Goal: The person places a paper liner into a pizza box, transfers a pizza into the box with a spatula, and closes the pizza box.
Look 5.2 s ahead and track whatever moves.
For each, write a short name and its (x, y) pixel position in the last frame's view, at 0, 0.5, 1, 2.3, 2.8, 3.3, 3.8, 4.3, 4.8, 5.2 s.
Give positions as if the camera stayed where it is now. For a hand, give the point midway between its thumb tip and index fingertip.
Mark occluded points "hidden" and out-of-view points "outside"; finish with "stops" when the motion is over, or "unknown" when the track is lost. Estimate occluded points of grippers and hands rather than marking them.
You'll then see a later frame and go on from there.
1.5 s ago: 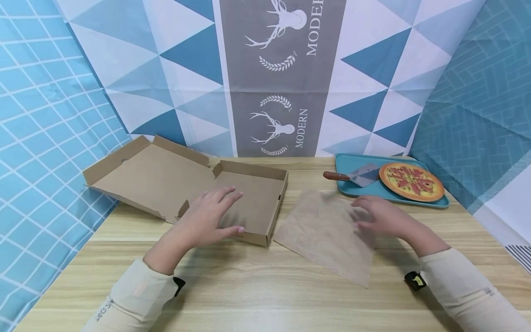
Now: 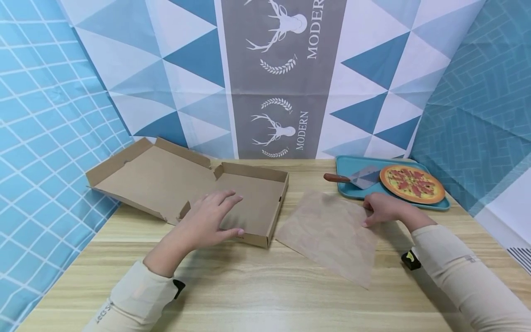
brown paper liner: (329, 235) (333, 241) (333, 244) (318, 213) (304, 200) (293, 190) (282, 183) (278, 178) (281, 173) (271, 178)
left hand: (237, 215) (237, 216) (238, 216) (260, 219) (248, 210) (237, 206) (230, 202) (222, 201) (210, 208) (196, 208)
right hand: (361, 219) (364, 214) (361, 209) (367, 183) (355, 180) (345, 174) (328, 177) (323, 168) (322, 162) (308, 163)

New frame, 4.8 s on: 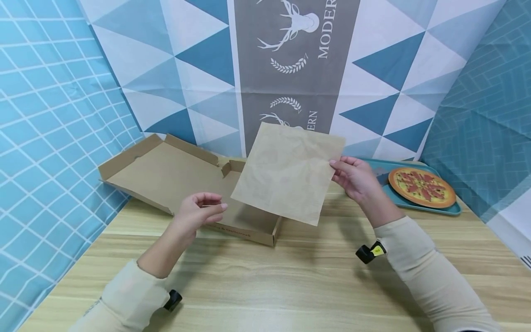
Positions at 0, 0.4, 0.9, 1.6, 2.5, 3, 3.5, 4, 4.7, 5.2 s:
brown paper liner: (290, 172) (280, 177) (267, 183) (252, 187) (240, 194) (242, 199) stops
left hand: (219, 205) (204, 205) (194, 206) (196, 207) (194, 211) stops
right hand: (331, 162) (317, 163) (300, 167) (277, 169) (268, 178) (270, 186) (277, 176) (275, 182) (253, 211) (255, 214)

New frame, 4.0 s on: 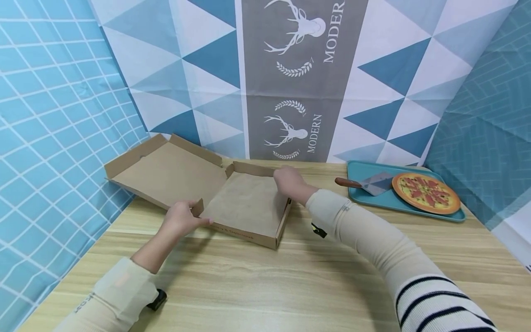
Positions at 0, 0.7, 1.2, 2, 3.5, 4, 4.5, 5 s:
left hand: (198, 214) (197, 214) (196, 214) (203, 208) (258, 213) (261, 214) stops
right hand: (279, 184) (257, 212) (258, 216) (265, 202) (325, 205) (342, 186) (341, 178) (333, 181)

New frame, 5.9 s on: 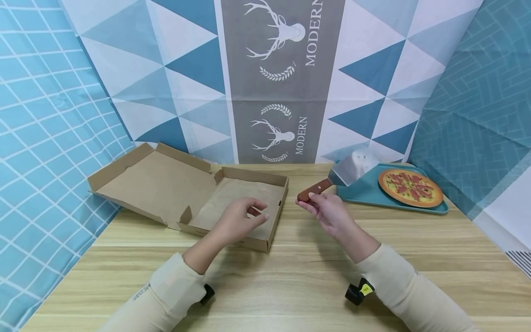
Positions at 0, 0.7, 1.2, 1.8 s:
metal spatula with wooden handle: (339, 175) (322, 164) (330, 161) (336, 164)
left hand: (263, 213) (290, 214) (300, 218) (315, 220)
right hand: (306, 193) (289, 208) (302, 188) (312, 184)

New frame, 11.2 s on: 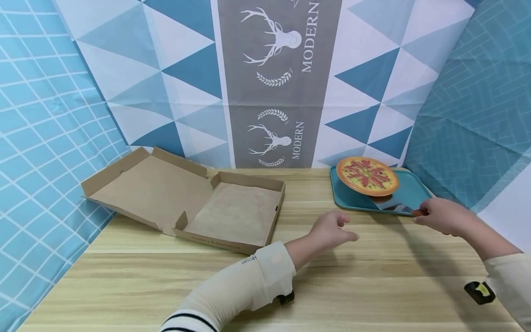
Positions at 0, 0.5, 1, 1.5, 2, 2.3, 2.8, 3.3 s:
metal spatula with wooden handle: (388, 205) (373, 208) (362, 209) (350, 209) (338, 209) (326, 212) (315, 215) (309, 221)
round toy pizza: (368, 175) (350, 180) (337, 181) (324, 182) (309, 183) (298, 187) (285, 189) (277, 196)
left hand: (352, 232) (347, 235) (340, 237) (326, 236) (301, 229) (277, 219) (246, 216) (223, 223)
right hand: (417, 225) (403, 227) (393, 227) (382, 226) (371, 227) (360, 229) (348, 230) (338, 236)

